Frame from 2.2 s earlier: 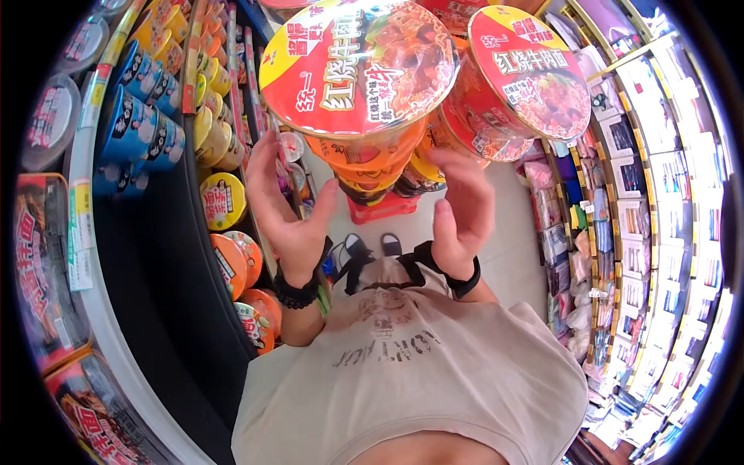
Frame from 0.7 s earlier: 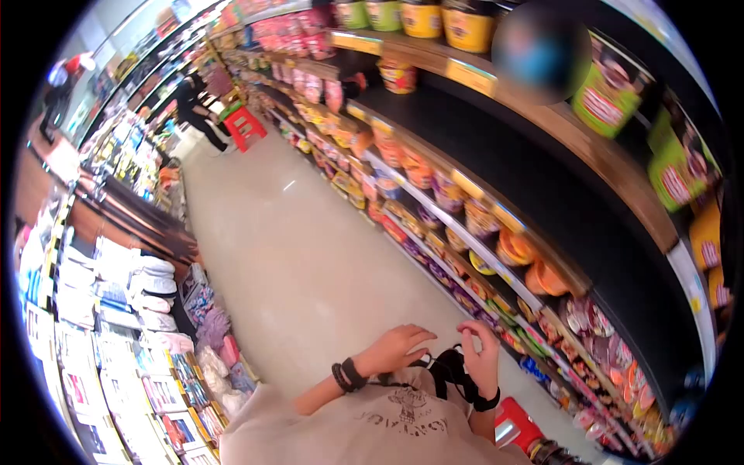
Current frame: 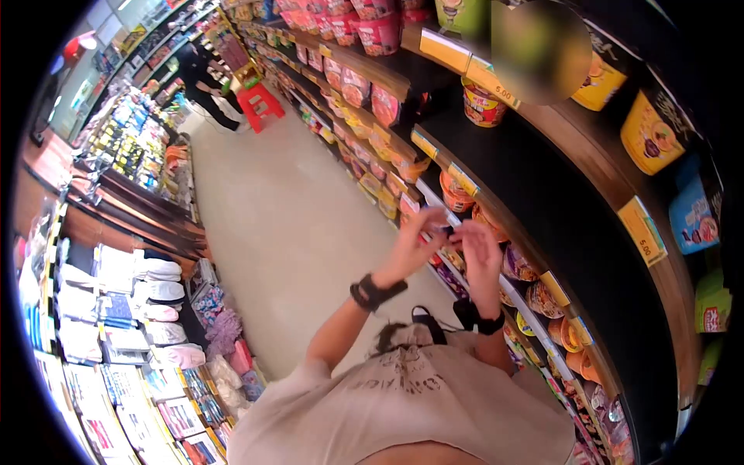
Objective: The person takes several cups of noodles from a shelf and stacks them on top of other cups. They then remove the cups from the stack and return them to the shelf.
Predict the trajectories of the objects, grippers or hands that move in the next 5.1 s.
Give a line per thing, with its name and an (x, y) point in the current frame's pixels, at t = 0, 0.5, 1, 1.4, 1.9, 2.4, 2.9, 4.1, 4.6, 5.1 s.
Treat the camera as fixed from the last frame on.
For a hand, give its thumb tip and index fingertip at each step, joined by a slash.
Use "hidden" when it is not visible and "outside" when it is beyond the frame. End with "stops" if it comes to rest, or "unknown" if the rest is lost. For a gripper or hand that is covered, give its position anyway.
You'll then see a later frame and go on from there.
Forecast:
red braised beef noodle cup: (484, 103) (481, 98) (483, 108) (485, 118) (488, 336) (486, 444) outside outside hidden hidden
left hand: (442, 238)/(443, 209) (486, 108)/(476, 85) (492, 90)/(488, 84) (465, 132)/(453, 95) (453, 325)/(490, 306) (461, 436)/(500, 432) outside outside unknown
right hand: (464, 238)/(463, 224) (522, 134)/(527, 126) (503, 104)/(505, 94) (461, 134)/(512, 130) (450, 361)/(479, 370) (448, 458)/outside outside outside unknown

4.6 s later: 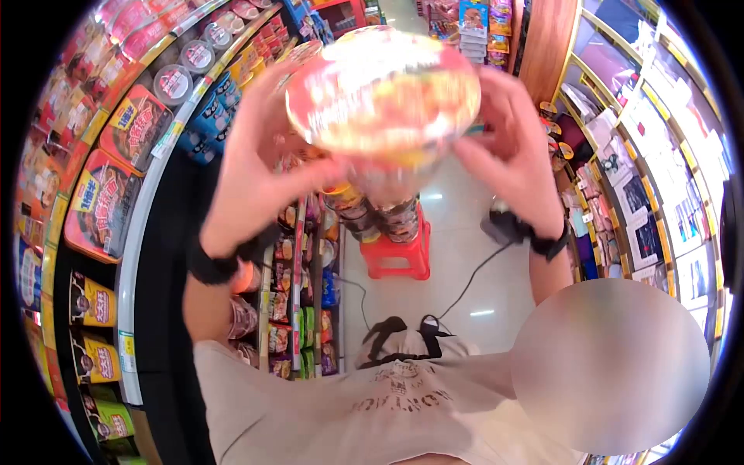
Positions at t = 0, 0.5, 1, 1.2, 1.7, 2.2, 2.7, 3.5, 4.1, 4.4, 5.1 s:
red braised beef noodle cup: (381, 102) outside (354, 10) (357, 15) (359, 22) (351, 16) stops
left hand: (347, 170)/(299, 58) (315, 2)/outside (335, 16)/outside (337, 18)/outside (336, 24)/outside (327, 23)/outside (205, 47)/(203, 26) (344, 339)/(333, 328) outside outside outside
right hand: (449, 147)/(469, 69) outside (371, 6)/outside (371, 11)/outside (373, 15)/outside (386, 13)/outside (486, 42)/(494, 27) (393, 298)/(376, 295) (344, 447)/(329, 446) outside outside

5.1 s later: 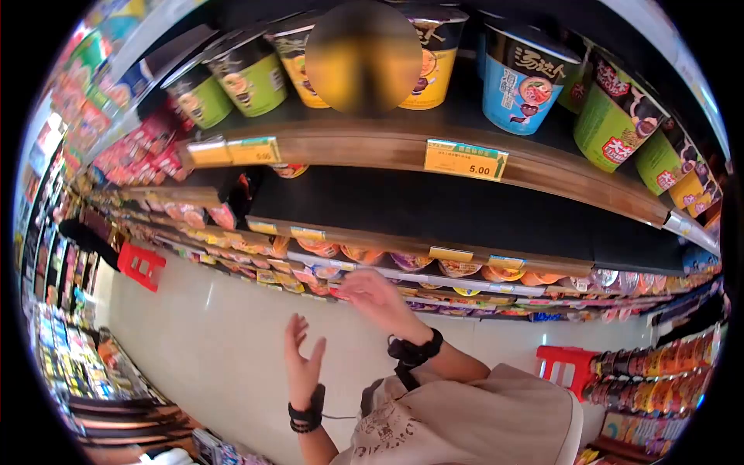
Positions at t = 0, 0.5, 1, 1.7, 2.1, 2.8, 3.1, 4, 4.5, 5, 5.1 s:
red braised beef noodle cup: (291, 170) hidden hidden (397, 317) (467, 388) (535, 418) (584, 395) hidden hidden hidden hidden
left hand: (322, 342)/(297, 317) (275, 176)/(268, 164) (264, 166)/(261, 151) (361, 331)/(381, 284) (440, 402)/(478, 366) (522, 427)/(558, 398) (579, 402)/(607, 370) unknown
right hand: (353, 302)/(347, 278) (300, 159)/(298, 151) (280, 143)/(288, 134) (407, 353)/(435, 340) (466, 422)/(482, 413) (534, 449)/(535, 444) (585, 424)/(589, 420) unknown

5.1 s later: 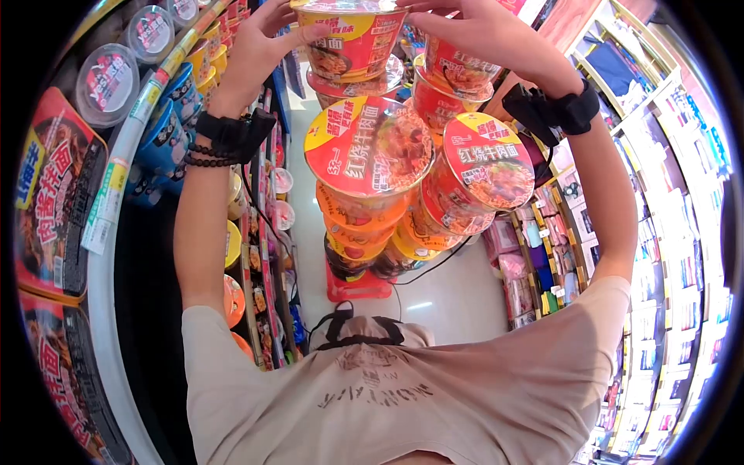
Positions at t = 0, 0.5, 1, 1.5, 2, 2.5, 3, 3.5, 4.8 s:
left hand: (318, 30)/outside (327, 33)/outside (299, 54)/(276, 11) (275, 172)/(268, 161) (326, 336)/(319, 331) (378, 330)/(371, 322) (377, 392)/(368, 389) (448, 441)/(444, 444) (441, 339)/(432, 336)
right hand: (416, 15)/(406, 5) (420, 25)/(411, 7) (567, 43)/(544, 18) (543, 221)/(539, 218) (411, 322)/(408, 319) (442, 306)/(439, 301) (424, 344)/(418, 340) (407, 348)/(403, 347) (508, 290)/(505, 292)

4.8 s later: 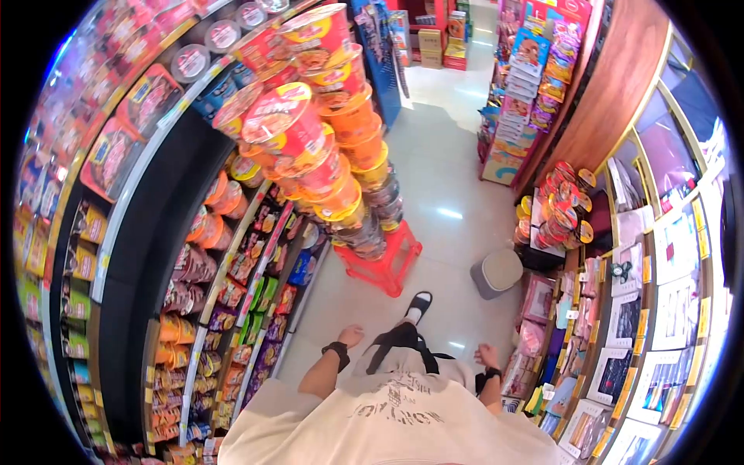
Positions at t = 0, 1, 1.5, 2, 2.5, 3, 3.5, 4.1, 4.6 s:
left hand: (364, 335)/(363, 329) (385, 308)/(382, 306) (399, 277)/(395, 274) (419, 284)/(413, 284) (412, 285)/(406, 286) (418, 293)/(414, 294) (414, 295)/(408, 293) (365, 258)/(352, 242) (273, 95)/(234, 66)
right hand: (477, 345)/(475, 346) (453, 253)/(452, 255) (505, 312)/(507, 313) (502, 247)/(499, 249) (515, 266)/(513, 269) (499, 245)/(498, 248) (499, 260)/(497, 262) (446, 153)/(438, 143) (396, 34)/outside

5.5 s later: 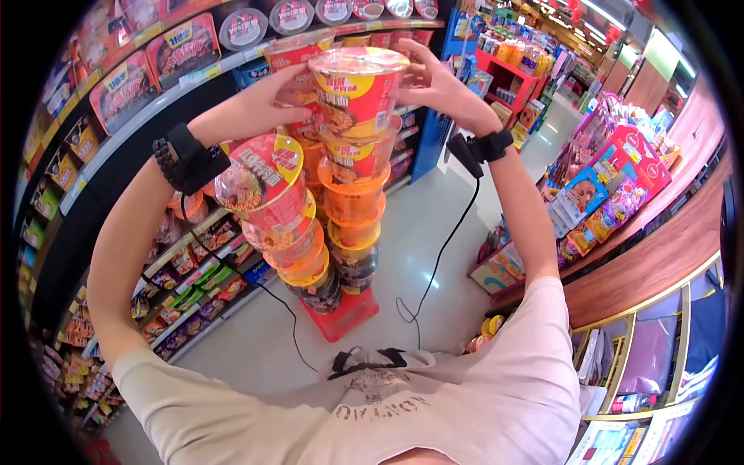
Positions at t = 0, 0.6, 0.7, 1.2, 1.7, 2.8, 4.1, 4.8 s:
red braised beef noodle cup: (357, 90) (356, 99) (359, 104) (410, 164) (368, 375) (227, 454) (98, 397) (59, 362)
left hand: (306, 112)/(314, 65) (319, 110)/(333, 68) (312, 105)/(328, 72) (316, 164)/(309, 53) (382, 423)/(333, 379) outside/(202, 458) (100, 401)/(89, 407) unknown
right hand: (391, 96)/(396, 46) (388, 89)/(392, 33) (395, 83)/(403, 31) (468, 119)/(513, 33) (403, 404)/(409, 344) (250, 463)/(230, 438) (105, 395)/(93, 377) (62, 360)/(57, 349)

